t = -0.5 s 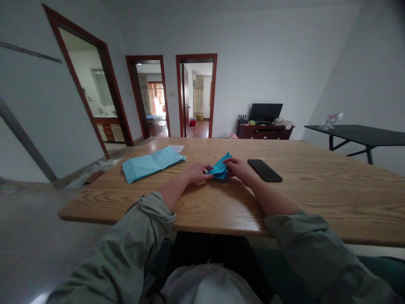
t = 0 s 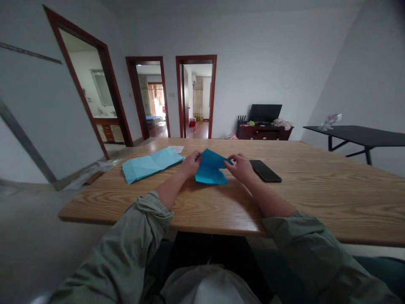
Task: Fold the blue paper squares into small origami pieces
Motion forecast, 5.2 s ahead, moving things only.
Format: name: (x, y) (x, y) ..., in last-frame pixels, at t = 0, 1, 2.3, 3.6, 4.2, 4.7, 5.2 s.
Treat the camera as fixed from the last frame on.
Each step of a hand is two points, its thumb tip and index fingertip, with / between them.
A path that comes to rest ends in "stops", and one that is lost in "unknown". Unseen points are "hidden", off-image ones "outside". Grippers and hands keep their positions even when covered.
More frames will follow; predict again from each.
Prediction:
bright blue origami paper: (211, 168) (217, 175) (211, 179) (215, 180) stops
left hand: (202, 157)/(204, 157) (199, 168)/(202, 160) (214, 184)/(214, 171) (208, 178)/(212, 176) (211, 179)/(214, 179) (214, 179)/(214, 179) (217, 182)/(216, 171)
right hand: (225, 162)/(228, 161) (228, 164)/(229, 164) (214, 180)/(212, 170) (220, 175)/(217, 169) (219, 176)/(217, 169) stops

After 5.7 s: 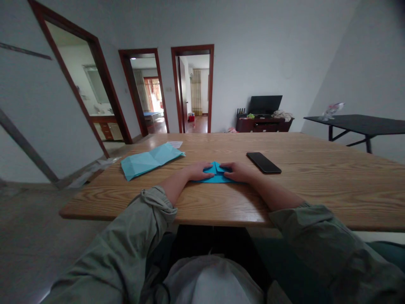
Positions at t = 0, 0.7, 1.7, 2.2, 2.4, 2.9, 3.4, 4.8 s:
left hand: (214, 176)/(213, 166) (213, 176)/(214, 168) (213, 177)/(214, 167) (213, 178)/(217, 172) stops
right hand: (225, 175)/(219, 166) (221, 177)/(213, 173) unknown

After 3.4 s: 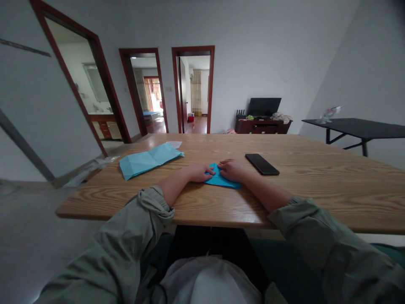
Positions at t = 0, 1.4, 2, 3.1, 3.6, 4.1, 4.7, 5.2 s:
bright blue origami paper: (218, 177) (218, 178) (214, 176) (214, 175) (213, 174) (215, 170) (213, 166) (212, 170)
left hand: (212, 178)/(216, 176) (212, 178)/(216, 175) (207, 177)/(209, 172) (205, 171)/(207, 167) (206, 177)/(206, 165) (207, 173)/(208, 161) (200, 166)/(205, 164) (194, 169)/(198, 168)
right hand: (222, 172)/(217, 166) (219, 170)/(213, 165) (221, 171)/(215, 164) (225, 172)/(222, 171) (226, 174)/(223, 168) (224, 174)/(222, 162) (227, 169)/(221, 166) (233, 172)/(226, 170)

